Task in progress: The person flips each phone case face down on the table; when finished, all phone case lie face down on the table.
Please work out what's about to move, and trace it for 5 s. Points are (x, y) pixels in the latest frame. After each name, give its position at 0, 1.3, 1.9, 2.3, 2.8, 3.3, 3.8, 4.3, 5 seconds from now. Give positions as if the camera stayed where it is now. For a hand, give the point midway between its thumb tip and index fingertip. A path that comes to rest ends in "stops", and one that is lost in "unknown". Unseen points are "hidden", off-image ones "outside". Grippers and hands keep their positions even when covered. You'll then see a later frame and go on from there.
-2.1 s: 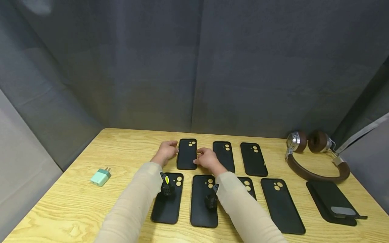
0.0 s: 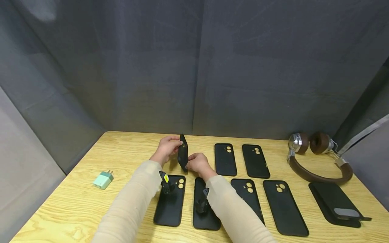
left hand: (187, 140) (190, 140) (190, 140) (187, 141) (186, 146) (185, 146) (186, 148) (186, 154) (187, 155)
right hand: (193, 162) (190, 150) (188, 151) (191, 148) (191, 145) (196, 148) (201, 155) (202, 159) (202, 161)

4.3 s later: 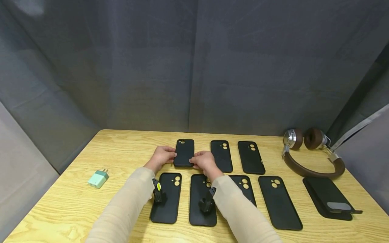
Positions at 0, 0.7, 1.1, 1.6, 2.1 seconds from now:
left hand: (183, 151) (183, 153) (183, 153) (184, 144) (202, 143)
right hand: (198, 157) (198, 158) (198, 159) (205, 151) (218, 145)

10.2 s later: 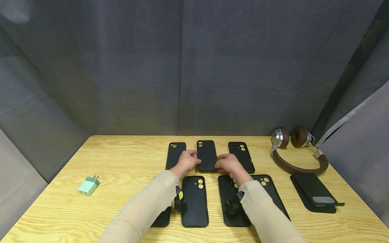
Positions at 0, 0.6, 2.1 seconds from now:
left hand: (204, 155) (205, 156) (218, 148)
right hand: (221, 161) (221, 162) (235, 150)

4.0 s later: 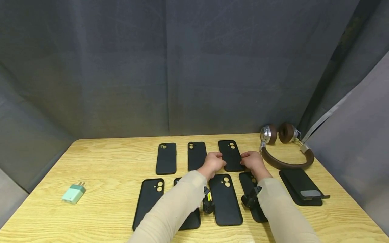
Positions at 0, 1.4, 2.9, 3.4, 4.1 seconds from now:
black phone case: (232, 156) (222, 150) (223, 152) (223, 152) (226, 148)
left hand: (229, 157) (225, 144) (229, 146) (230, 146) (225, 151)
right hand: (246, 159) (233, 159) (231, 152) (230, 154) (236, 149)

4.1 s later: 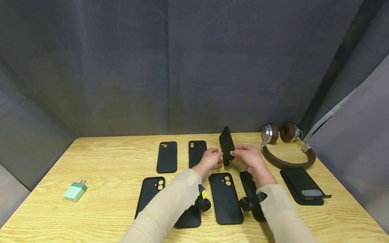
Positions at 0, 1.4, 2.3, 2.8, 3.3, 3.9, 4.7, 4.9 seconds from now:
black phone case: (227, 146) (229, 152) stops
left hand: (225, 150) (227, 154) (230, 157) (230, 158) (224, 151) (192, 157) (151, 176) (148, 181)
right hand: (237, 148) (243, 157) (244, 160) (243, 161) (240, 153) (215, 159) (176, 191) (170, 196)

